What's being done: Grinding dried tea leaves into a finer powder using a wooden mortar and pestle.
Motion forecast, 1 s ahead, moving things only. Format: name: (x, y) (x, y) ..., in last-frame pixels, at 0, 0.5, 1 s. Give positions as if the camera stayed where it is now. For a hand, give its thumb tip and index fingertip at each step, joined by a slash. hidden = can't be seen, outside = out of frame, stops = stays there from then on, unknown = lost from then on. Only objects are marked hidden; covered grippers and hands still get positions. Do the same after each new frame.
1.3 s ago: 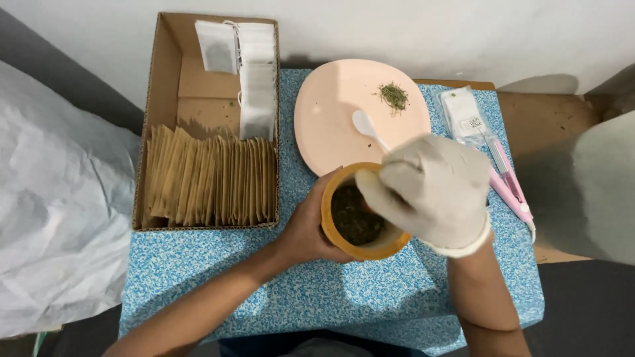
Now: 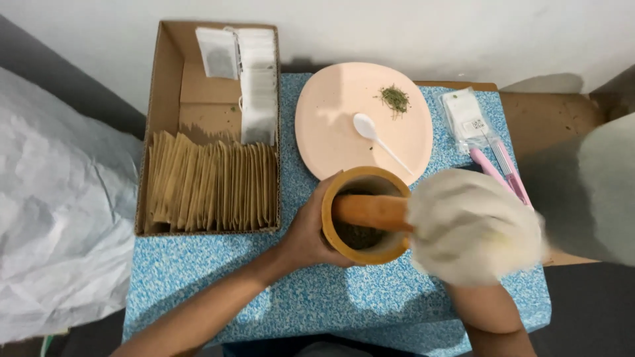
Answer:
wooden pestle: (382, 212) (393, 208) (392, 200)
right hand: (482, 192)/(478, 173) (495, 174)/(469, 153) (461, 193)/(463, 201)

